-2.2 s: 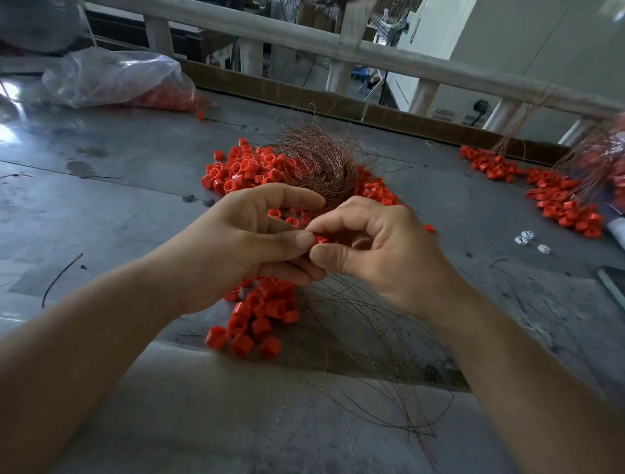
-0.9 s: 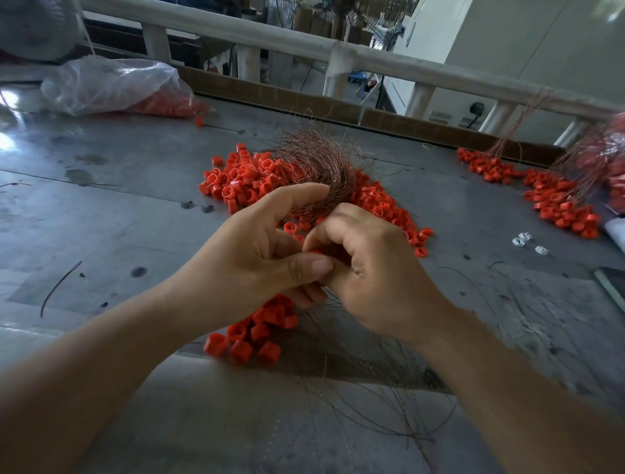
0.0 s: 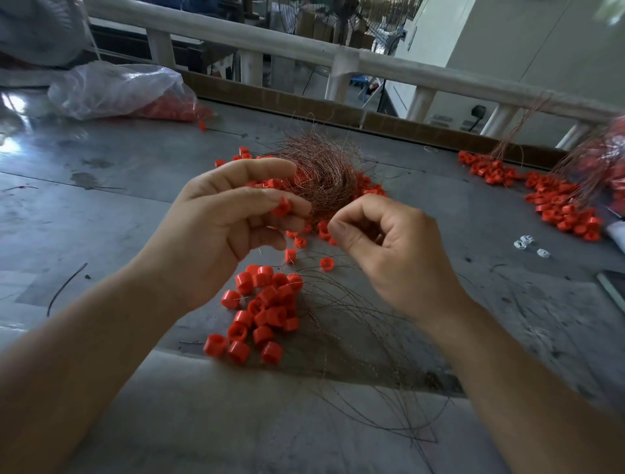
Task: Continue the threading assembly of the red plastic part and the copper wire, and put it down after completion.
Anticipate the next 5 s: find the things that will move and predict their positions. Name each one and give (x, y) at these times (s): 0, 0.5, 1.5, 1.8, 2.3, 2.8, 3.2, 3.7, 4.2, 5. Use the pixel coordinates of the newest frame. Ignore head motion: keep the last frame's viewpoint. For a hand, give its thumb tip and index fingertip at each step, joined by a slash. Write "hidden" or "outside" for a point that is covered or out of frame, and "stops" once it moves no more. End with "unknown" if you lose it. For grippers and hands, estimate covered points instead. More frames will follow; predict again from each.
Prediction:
red plastic cap: (281, 207) (267, 271) stops
red plastic cap: hidden hidden hidden (264, 200) (289, 211) (292, 216) (292, 221) (291, 221) (306, 229) (303, 227)
thin copper wire: (337, 239) (329, 276) (339, 283) hidden hidden hidden hidden hidden hidden hidden
thin copper wire: hidden hidden hidden hidden hidden hidden (337, 218) (346, 205) (323, 221) (320, 228)
left hand: (290, 201)/(299, 176) (248, 194)/(268, 189) (237, 212)/(241, 200) (269, 211)/(275, 191) (286, 227)/(295, 205) (291, 230)/(301, 208) (291, 236)/(300, 214) (289, 246)/(304, 216) (308, 256)/(321, 219) (308, 253)/(314, 220)
right hand: (323, 224)/(324, 235) (314, 253)/(317, 265) (317, 246)/(328, 262) (332, 231)/(344, 247) (318, 234)/(322, 198) (314, 236)/(319, 189) (341, 218)/(338, 214) (346, 204)/(342, 196) (325, 220)/(324, 216) (308, 237)/(324, 222)

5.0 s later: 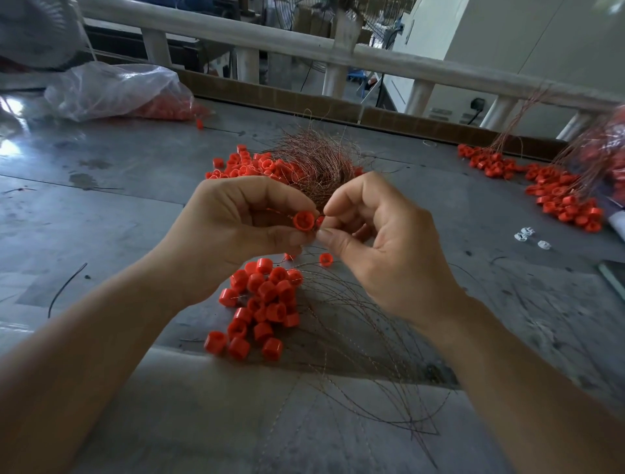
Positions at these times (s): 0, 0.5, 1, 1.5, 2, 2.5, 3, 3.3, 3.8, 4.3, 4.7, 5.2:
red plastic cap: (304, 221) (315, 219) (318, 221) (311, 217) (310, 214) (313, 225) (307, 225) (310, 230) (313, 231) (313, 230) stops
thin copper wire: (320, 221) (332, 218) (334, 220) (330, 219) (329, 221) (331, 231) (362, 208) (345, 230) (351, 232) hidden hidden hidden
small red plastic insert: hidden hidden hidden hidden hidden hidden hidden hidden (379, 214) (358, 203) (349, 209) (336, 208)
left hand: (308, 246)/(314, 213) (294, 231)/(325, 204) (297, 238)/(326, 210) (296, 235)/(324, 205) (295, 232)/(321, 209) (299, 244)/(326, 222) (295, 240)/(320, 220) (297, 244)/(322, 223) (301, 247)/(325, 225) (311, 250)/(328, 224) (306, 245)/(326, 224) (309, 244)/(325, 220)
right hand: (309, 231)/(324, 214) (315, 227)/(332, 215) (318, 228)/(335, 215) (320, 225)/(335, 212) (320, 223)/(342, 207) (309, 239)/(339, 220) (386, 195)/(395, 206) (367, 225)/(361, 219) (374, 216)/(379, 216) (363, 203)/(350, 195) (352, 211)/(337, 200) (330, 220)/(325, 198)

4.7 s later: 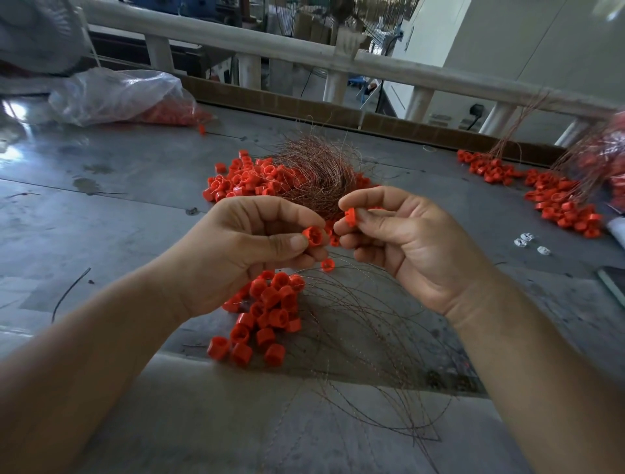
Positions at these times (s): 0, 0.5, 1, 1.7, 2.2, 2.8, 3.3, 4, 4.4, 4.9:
red plastic cap: (313, 236) (311, 234) (307, 231) (308, 239) (311, 239) (316, 243) (315, 247) (316, 238) (304, 223) (264, 215)
small red plastic insert: (351, 216) (337, 215) (313, 231) (312, 239) (312, 239) hidden hidden hidden hidden hidden
left hand: (307, 251)/(327, 231) (310, 251)/(326, 227) (301, 247)/(318, 226) (303, 254)/(322, 237) (302, 252)/(326, 237) (331, 263)/(334, 206) (322, 265)/(338, 197) (333, 281)/(334, 177) (318, 234)/(327, 187) (276, 191)/(279, 208)
right hand: (353, 218)/(338, 207) (331, 227)/(326, 205) (309, 238)/(305, 214) (307, 245)/(305, 221) (305, 245)/(306, 212) (298, 247)/(300, 249) (301, 252)/(300, 252) (300, 245)/(298, 208) (296, 252)/(296, 198) (315, 243)/(320, 248)

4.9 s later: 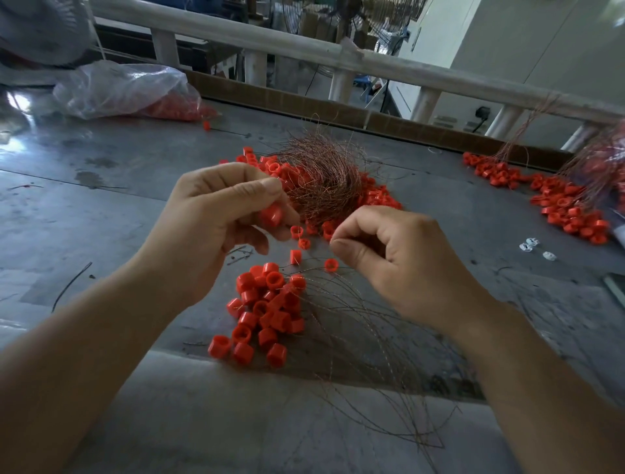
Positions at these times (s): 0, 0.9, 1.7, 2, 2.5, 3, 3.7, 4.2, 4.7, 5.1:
red plastic cap: (271, 215) (268, 294) stops
red plastic cap: hidden hidden hidden (304, 228) (307, 232) (311, 236) (321, 221) (309, 212) (309, 213) (316, 217)
thin copper wire: (332, 244) (347, 299) (347, 299) hidden hidden hidden hidden hidden hidden hidden
thin copper wire: hidden hidden hidden hidden (326, 195) (384, 143) (340, 202) (336, 203) (361, 190) (330, 220)
left hand: (285, 191)/(287, 208) (233, 211)/(244, 185) (238, 207)/(242, 183) (314, 249)/(325, 220) (321, 249)/(328, 225) (325, 253)/(333, 232) (339, 241)/(349, 208) (321, 232)/(329, 203) (314, 235)/(321, 201) (315, 241)/(329, 203)
right hand: (323, 244)/(327, 249) (341, 240)/(355, 254) (389, 207)/(396, 224) (369, 213)/(377, 225) (328, 193)/(328, 190) (386, 138)/(388, 134) (334, 207)/(319, 176) (338, 207)/(336, 204) (363, 189)/(369, 195) (322, 224)/(328, 233)

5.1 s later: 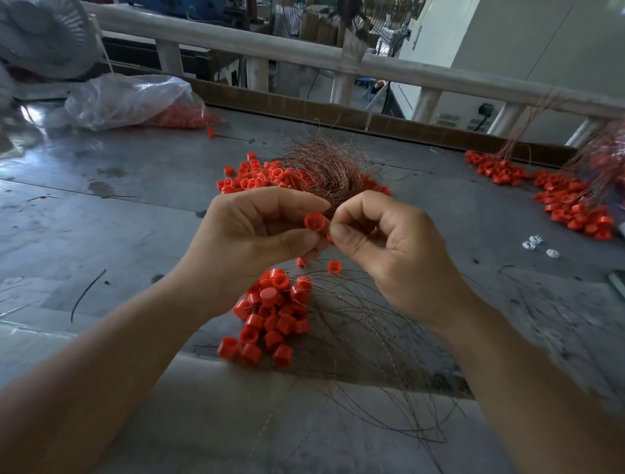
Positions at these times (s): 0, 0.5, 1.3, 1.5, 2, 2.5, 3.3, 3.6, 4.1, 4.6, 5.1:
red plastic cap: (315, 222) (316, 218) (321, 216) (320, 216) (317, 221) (321, 229) (325, 239) stops
thin copper wire: (329, 225) (331, 223) (337, 220) (334, 221) (361, 213) (359, 230) hidden hidden hidden hidden hidden
small red plastic insert: hidden hidden hidden hidden hidden hidden (369, 214) (359, 218) (351, 223) stops
left hand: (316, 244)/(328, 208) (313, 233)/(330, 198) (308, 236)/(333, 209) (310, 237)/(334, 215) (307, 239)/(330, 221) (312, 248)/(333, 225) (322, 257)/(338, 238) stops
right hand: (322, 228)/(327, 237) (327, 221)/(330, 234) (337, 219)/(334, 227) (327, 222)/(326, 231) (371, 202)/(374, 228) (369, 222)/(358, 205) (372, 213)/(361, 210) (361, 219)/(348, 216) (355, 231)/(342, 216) (350, 227)/(342, 218) (343, 236)/(336, 218)

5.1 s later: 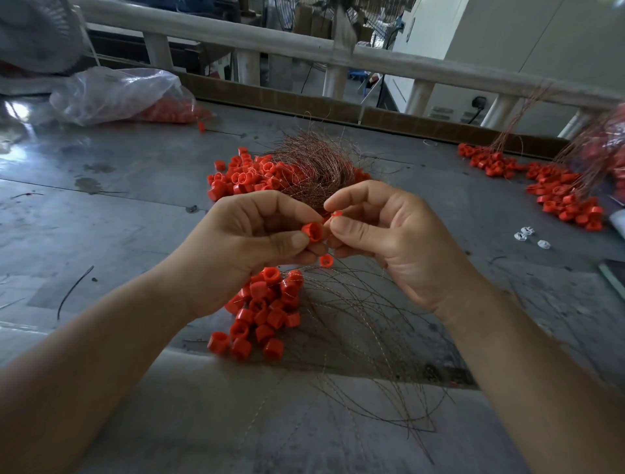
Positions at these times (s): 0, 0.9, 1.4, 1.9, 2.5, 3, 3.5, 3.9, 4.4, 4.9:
red plastic cap: (312, 232) (310, 231) (311, 244) (312, 236) (314, 244) (312, 237) (288, 223) (279, 259) (271, 293) (271, 293)
thin copper wire: hidden hidden hidden hidden hidden hidden (314, 231) (324, 220) (338, 283) (346, 288)
small red plastic insert: (336, 215) (317, 230) (315, 244) (316, 237) hidden hidden hidden hidden hidden hidden
left hand: (308, 247)/(327, 229) (306, 246)/(327, 220) (307, 255)/(327, 235) (313, 257)/(333, 222) (322, 257)/(330, 203) (327, 245)/(330, 199) (282, 221)/(315, 185) (298, 232)/(288, 223) (274, 232)/(273, 234) (256, 219)/(261, 203)
right hand: (332, 229)/(325, 211) (303, 246)/(305, 218) (301, 257)/(304, 232) (304, 245)/(302, 215) (295, 244)/(297, 247) (294, 240)/(297, 234) (308, 234)/(300, 223) (330, 213)/(331, 225) (320, 273)/(328, 278) (331, 246)/(342, 259)

